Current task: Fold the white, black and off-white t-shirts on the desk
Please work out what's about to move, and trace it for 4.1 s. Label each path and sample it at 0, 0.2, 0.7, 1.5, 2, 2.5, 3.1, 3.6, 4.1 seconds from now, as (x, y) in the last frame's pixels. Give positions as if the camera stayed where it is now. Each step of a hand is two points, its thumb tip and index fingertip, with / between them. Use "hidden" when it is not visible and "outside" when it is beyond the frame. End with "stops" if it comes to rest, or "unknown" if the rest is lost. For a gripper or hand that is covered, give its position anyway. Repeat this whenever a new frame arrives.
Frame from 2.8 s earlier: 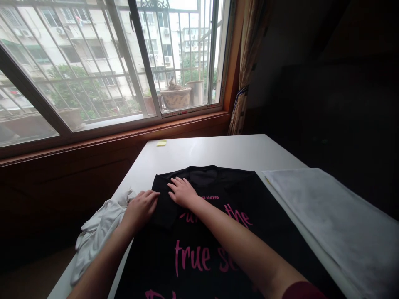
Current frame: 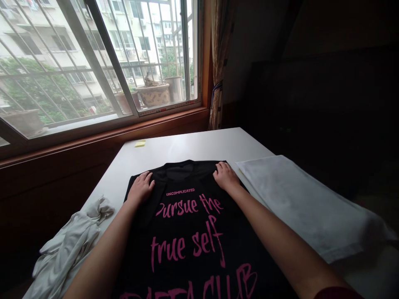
black t-shirt with pink lettering: (189, 251) (188, 247) (187, 244) (188, 244) (188, 248) (188, 248) (189, 251) (197, 255) (212, 268)
left hand: (154, 181)/(152, 173) (153, 179)/(151, 172) (153, 177)/(151, 170) (133, 193)/(134, 184) (95, 233)/(92, 217) unknown
right hand: (216, 171)/(216, 165) (215, 169)/(215, 164) (213, 167)/(213, 162) (213, 167)/(213, 161) (214, 168)/(213, 162) (245, 216)/(238, 203) (296, 280)/(285, 252) (311, 249)/(300, 230) (316, 228)/(302, 208)

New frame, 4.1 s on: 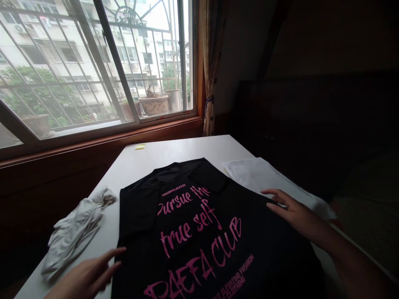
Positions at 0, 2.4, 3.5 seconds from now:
black t-shirt with pink lettering: (196, 245) (212, 233) (203, 227)
left hand: (120, 262)/(128, 251) (146, 202)/(146, 194) (134, 177)/(132, 180)

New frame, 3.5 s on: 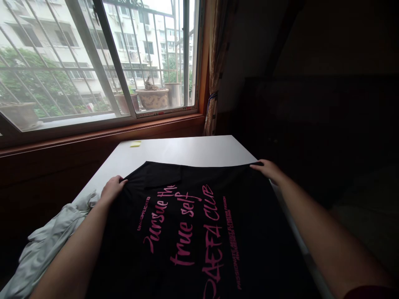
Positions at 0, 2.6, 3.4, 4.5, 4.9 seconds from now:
black t-shirt with pink lettering: (199, 237) (201, 235) (199, 227) (199, 223) (199, 222)
left hand: (126, 179)/(124, 182) (135, 192)/(136, 184) (142, 182)/(141, 174) (140, 178)/(138, 171) unknown

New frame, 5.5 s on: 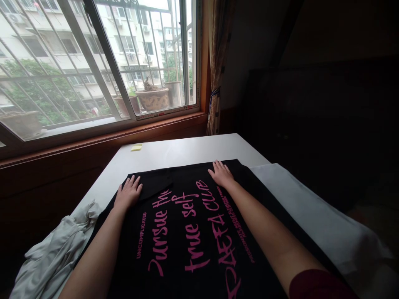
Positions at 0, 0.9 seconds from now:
right hand: (209, 170)/(214, 163) (213, 195)/(212, 185)

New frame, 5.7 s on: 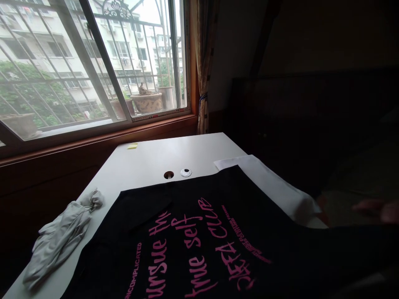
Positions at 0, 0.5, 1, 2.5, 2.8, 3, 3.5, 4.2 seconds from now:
black t-shirt with pink lettering: hidden (191, 224) (188, 214) (186, 212) (188, 216) (187, 216) (185, 216) (184, 213)

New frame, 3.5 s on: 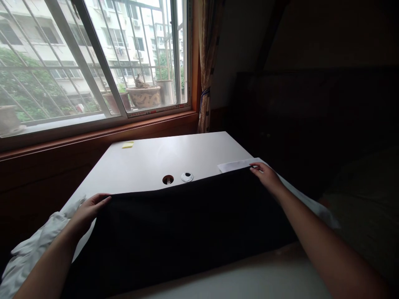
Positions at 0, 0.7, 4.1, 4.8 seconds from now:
black t-shirt with pink lettering: (187, 231) (186, 227) (194, 224) (193, 224)
left hand: (115, 198)/(113, 197) (114, 198)/(113, 198) (97, 200)/(97, 194) (128, 285)/(139, 257)
right hand: (251, 169)/(250, 166) (247, 166)/(246, 162) (259, 160)/(260, 159) (260, 190)/(257, 183)

